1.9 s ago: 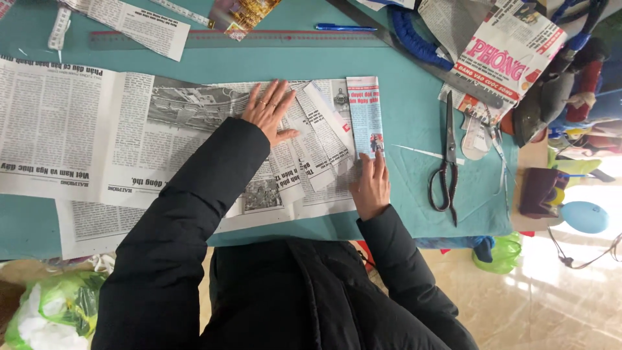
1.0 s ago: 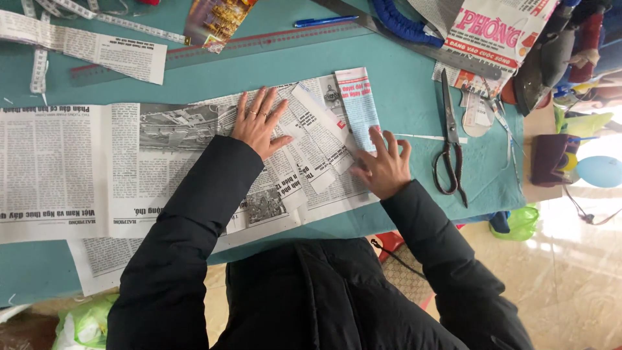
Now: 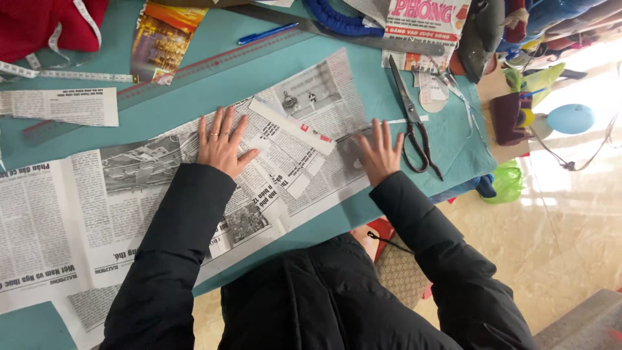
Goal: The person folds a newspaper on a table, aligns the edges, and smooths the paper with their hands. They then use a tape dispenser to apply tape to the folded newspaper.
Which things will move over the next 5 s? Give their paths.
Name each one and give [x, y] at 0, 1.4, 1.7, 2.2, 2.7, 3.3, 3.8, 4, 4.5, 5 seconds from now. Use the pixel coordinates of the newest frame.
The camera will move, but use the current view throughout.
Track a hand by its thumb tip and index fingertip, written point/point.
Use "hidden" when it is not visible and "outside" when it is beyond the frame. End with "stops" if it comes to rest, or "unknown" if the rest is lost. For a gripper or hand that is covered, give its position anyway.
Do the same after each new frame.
right hand: [362, 146]/[358, 135] [347, 104]/[347, 107] [373, 117]/[382, 95] [372, 159]/[377, 161] [324, 151]/[325, 131] [308, 159]/[308, 132] [306, 153]/[300, 130] [306, 144]/[296, 130] [293, 156]/[296, 128] [296, 147]/[294, 126]

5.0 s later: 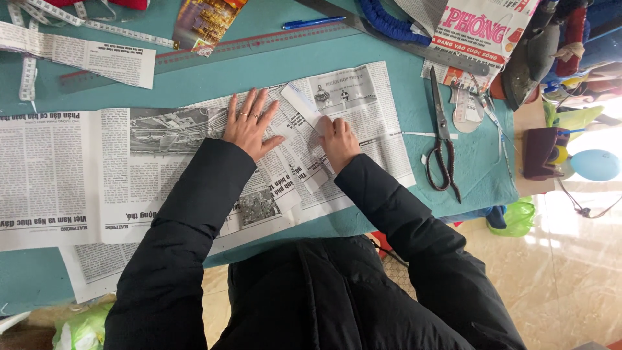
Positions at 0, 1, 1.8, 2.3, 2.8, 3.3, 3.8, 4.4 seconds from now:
left hand: [285, 138]/[279, 101] [286, 138]/[279, 100] [286, 138]/[279, 101] [287, 138]/[279, 101] [295, 139]/[286, 102] [297, 139]/[286, 101] stops
right hand: [321, 140]/[324, 119] [323, 128]/[321, 120] [335, 165]/[349, 151] [344, 151]/[351, 145] [369, 136]/[376, 125] [369, 128]/[377, 128] [366, 124]/[376, 107] [342, 145]/[359, 118]

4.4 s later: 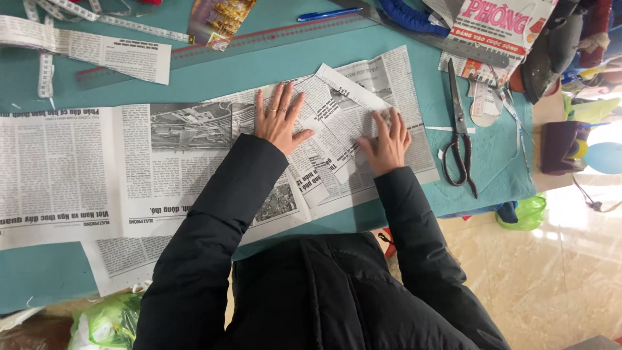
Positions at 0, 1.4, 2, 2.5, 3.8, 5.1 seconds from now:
slashed newspaper pattern piece: [319, 142] [299, 142] stops
left hand: [313, 131]/[303, 93] [258, 181]/[233, 149] [280, 154]/[301, 118] [278, 156]/[302, 116] stops
right hand: [357, 140]/[374, 113] [343, 150]/[363, 116] [345, 148]/[365, 115] [348, 141]/[371, 105] [356, 137]/[377, 106] [320, 201]/[334, 171]

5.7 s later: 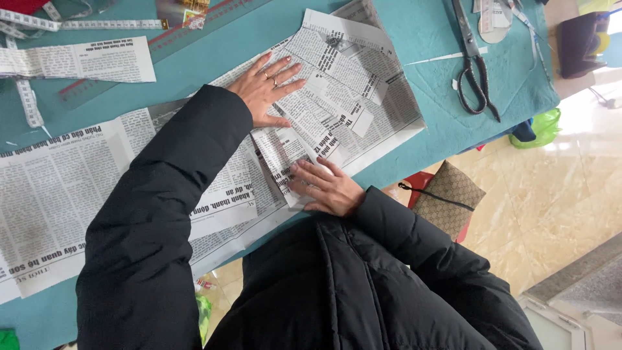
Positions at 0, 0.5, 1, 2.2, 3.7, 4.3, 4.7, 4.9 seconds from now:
dark red tape dispenser: [582, 45] [582, 45] [582, 45] [582, 45] [586, 35] [584, 35] [529, 29] [394, 88]
large newspaper sheet: [225, 177] [225, 177] [225, 177] [181, 139] [198, 130] stops
right hand: [305, 210]/[289, 183] [298, 213]/[282, 192] [297, 217]/[285, 193] [376, 116]/[383, 84] [559, 51]/[616, 25] [569, 49]/[610, 38] [495, 54]/[538, 25] [394, 122]/[402, 78]

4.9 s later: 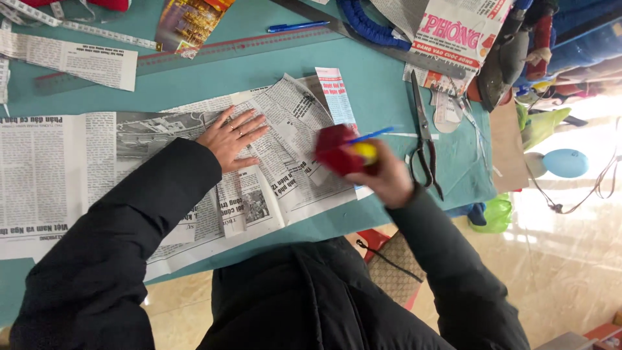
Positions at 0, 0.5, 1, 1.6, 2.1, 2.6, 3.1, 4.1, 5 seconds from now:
dark red tape dispenser: [346, 151] [338, 160] [372, 128] [368, 81] stops
right hand: [342, 180]/[356, 144] [339, 183]/[349, 152] [371, 150]/[387, 120] [366, 103]/[382, 71] [357, 129]/[369, 120] [354, 147]/[363, 130] [339, 157]/[346, 139] [368, 115]/[379, 107] [338, 156]/[333, 143]

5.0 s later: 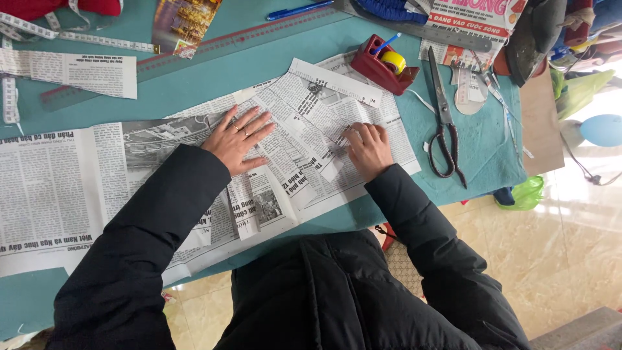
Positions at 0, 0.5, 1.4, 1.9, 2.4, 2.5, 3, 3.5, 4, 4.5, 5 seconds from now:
dark red tape dispenser: [384, 65] [384, 65] [384, 65] [379, 61] [370, 50] [365, 49] [354, 55] [355, 55] [361, 62] stops
right hand: [350, 146]/[345, 133] [321, 182]/[319, 147] [351, 152]/[359, 120] [376, 74]/[400, 30] [371, 63]/[379, 30] [367, 61]/[371, 33] [357, 70]/[359, 36] [360, 72]/[370, 24] [309, 221]/[307, 195] [247, 250]/[241, 227] [257, 234]/[256, 216]

